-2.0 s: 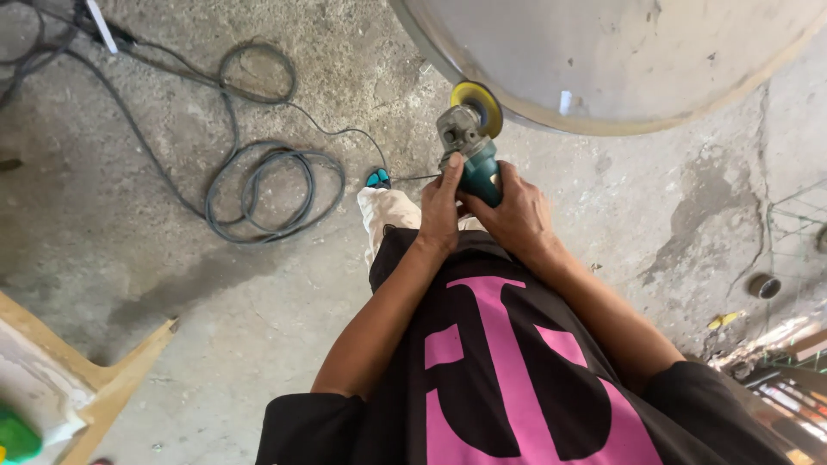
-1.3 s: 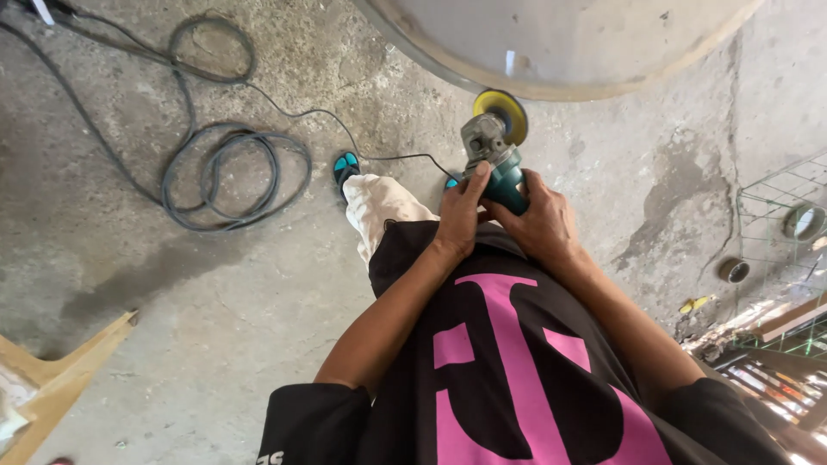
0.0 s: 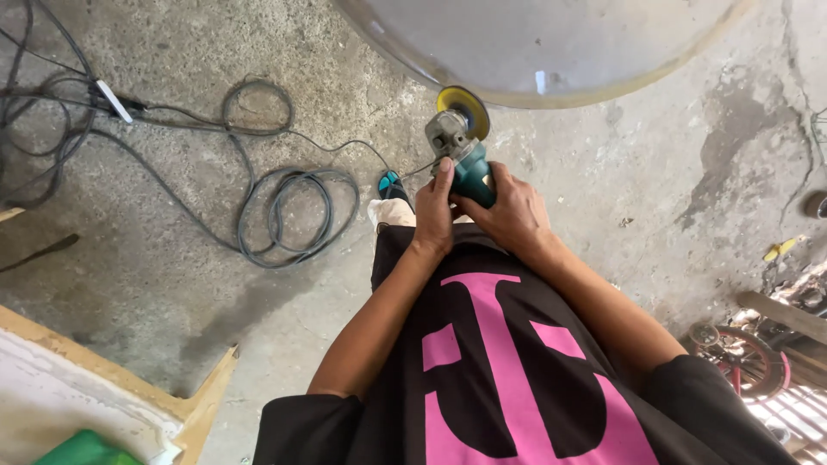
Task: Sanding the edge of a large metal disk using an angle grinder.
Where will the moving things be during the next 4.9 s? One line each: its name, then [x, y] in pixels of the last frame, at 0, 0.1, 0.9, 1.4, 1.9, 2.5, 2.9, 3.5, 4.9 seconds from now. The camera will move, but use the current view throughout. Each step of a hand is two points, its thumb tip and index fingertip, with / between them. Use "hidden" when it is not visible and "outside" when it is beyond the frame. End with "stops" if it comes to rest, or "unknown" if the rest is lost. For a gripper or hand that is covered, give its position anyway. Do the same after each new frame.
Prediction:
teal angle grinder with yellow sanding pad: [465, 163] [480, 168] [568, 181] [499, 174] [444, 151] [529, 181] [476, 169] [444, 153] [445, 145]
left hand: [443, 163]/[464, 169] [458, 167]/[477, 172] [550, 182]/[561, 186] [481, 173]/[496, 180] [416, 149]/[443, 159] [511, 176]/[525, 184] [456, 164]/[476, 173] [414, 148]/[444, 157] [412, 137]/[448, 153]
right hand: [456, 199]/[487, 165] [470, 203]/[502, 170] [565, 217]/[588, 183] [491, 209]/[520, 178] [434, 187]/[465, 156] [514, 216]/[548, 186] [465, 207]/[498, 174] [433, 189]/[467, 171] [431, 180]/[464, 150]

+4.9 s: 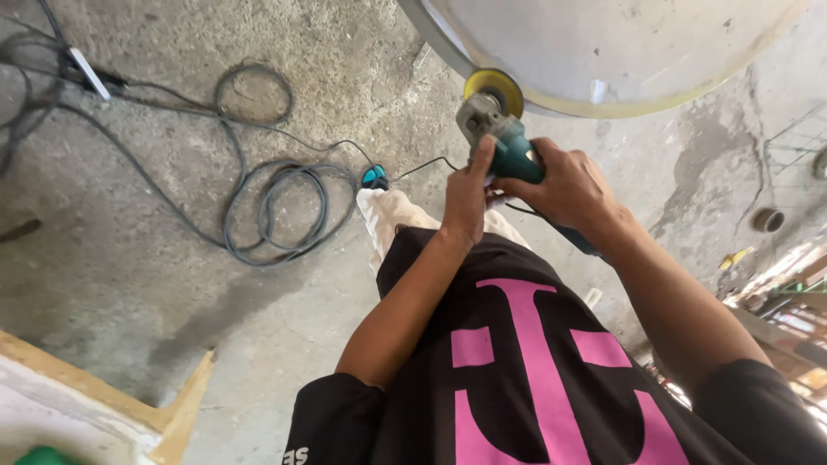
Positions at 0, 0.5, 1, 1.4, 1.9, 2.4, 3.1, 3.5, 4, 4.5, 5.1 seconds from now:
teal angle grinder with yellow sanding pad: [513, 152] [630, 257] [646, 360] [488, 449] outside [518, 370] [619, 235] [550, 177] [462, 160] [413, 124] [406, 100]
left hand: [484, 143]/[506, 160] [585, 302]/[558, 278] [502, 369]/[480, 345] outside outside [450, 407]/[445, 373] [524, 2]/outside outside outside [540, 1]/outside [537, 0]/outside
right hand: [500, 187]/[529, 159] [633, 260]/[617, 246] [673, 370]/[635, 344] [504, 451]/[480, 416] outside [568, 389]/[533, 344] [676, 260]/[639, 210] [601, 228]/[580, 171] [496, 205]/[486, 154] [454, 160]/[429, 118] [451, 129]/[424, 100]

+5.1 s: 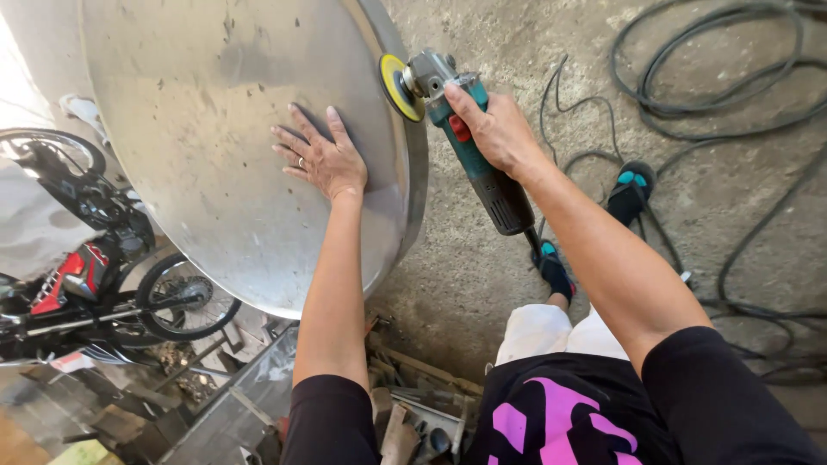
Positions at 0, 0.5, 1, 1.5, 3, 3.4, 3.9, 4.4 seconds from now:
teal angle grinder with yellow sanding pad: [470, 145] [484, 222] [491, 180] [475, 133] [488, 199] [485, 121] [447, 7] [476, 76]
right hand: [452, 92]/[458, 125] [473, 197]/[479, 211] [469, 152]/[478, 163] [454, 106]/[466, 121] [469, 184]/[481, 182] [463, 106]/[479, 119] outside/[438, 1] [453, 50]/[466, 65]

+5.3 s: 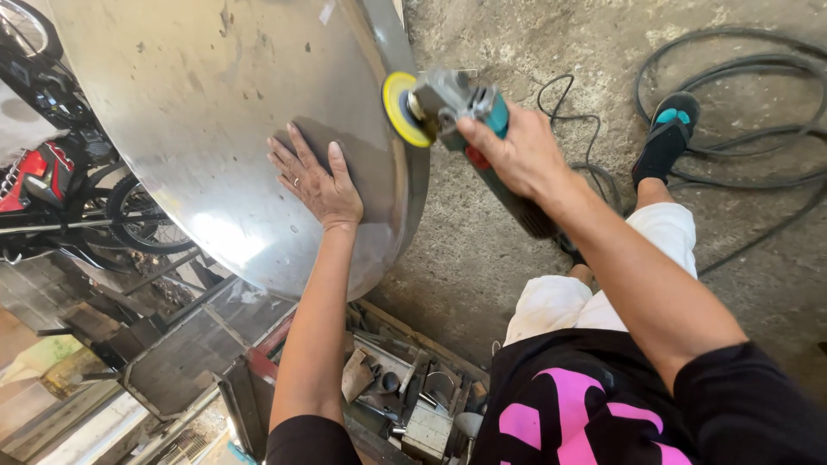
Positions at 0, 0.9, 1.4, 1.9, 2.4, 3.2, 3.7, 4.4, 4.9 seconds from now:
teal angle grinder with yellow sanding pad: [482, 145] [479, 224] [466, 121] [468, 148] [481, 190] [475, 177] [480, 218] [477, 109] [451, 60]
right hand: [463, 127]/[482, 132] [463, 224]/[483, 198] [442, 103]/[462, 110] [450, 136]/[467, 142] [466, 179]/[477, 174] [458, 166]/[472, 155] [464, 215]/[478, 197] [448, 82]/[470, 92] [422, 22]/[451, 50]

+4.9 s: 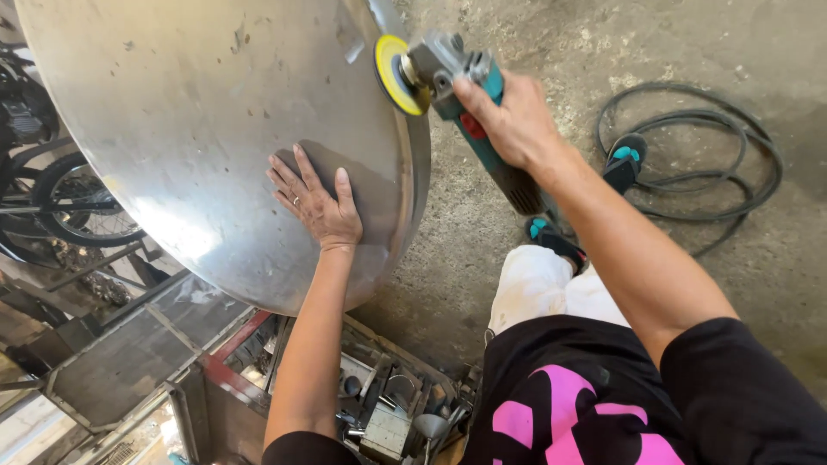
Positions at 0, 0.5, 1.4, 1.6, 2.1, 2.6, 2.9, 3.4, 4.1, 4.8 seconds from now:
teal angle grinder with yellow sanding pad: [474, 116] [486, 252] [490, 145] [485, 94] outside [501, 134] [492, 88] outside [498, 142] [497, 128]
left hand: [341, 171]/[293, 149] [340, 173]/[294, 152] [325, 134]/[273, 129] stops
right hand: [458, 87]/[471, 104] [472, 234]/[480, 220] [470, 122]/[487, 129] [463, 69]/[479, 82] outside [482, 116]/[495, 118] [471, 66]/[486, 77] outside [484, 132]/[488, 124] [480, 119]/[489, 109]

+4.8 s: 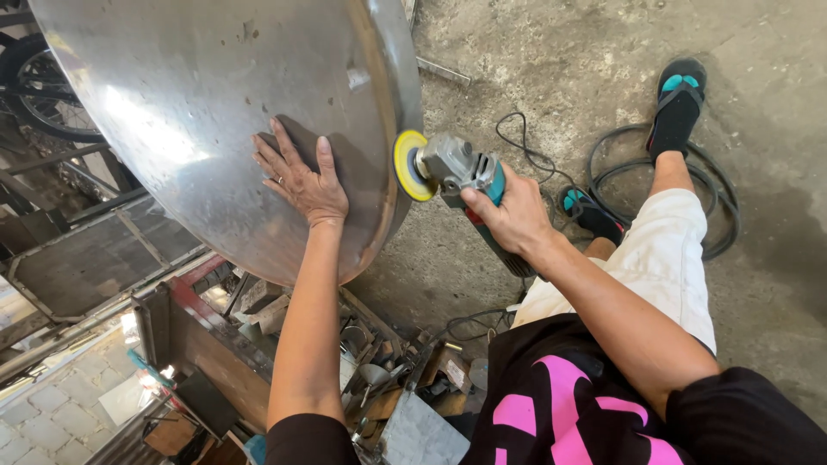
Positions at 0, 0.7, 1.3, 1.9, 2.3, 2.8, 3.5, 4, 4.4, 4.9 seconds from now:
teal angle grinder with yellow sanding pad: [478, 198] [477, 144] [464, 241] [462, 211] [462, 206] [455, 231] [454, 238] [464, 250] [453, 242] [458, 229]
right hand: [463, 193]/[477, 172] [462, 133]/[478, 119] [451, 247]/[465, 220] [450, 212]/[464, 192] [449, 210]/[464, 181] [446, 235]/[459, 208] [448, 239]/[458, 211] [466, 258]/[462, 227] [442, 247]/[454, 221] [443, 231]/[457, 203]

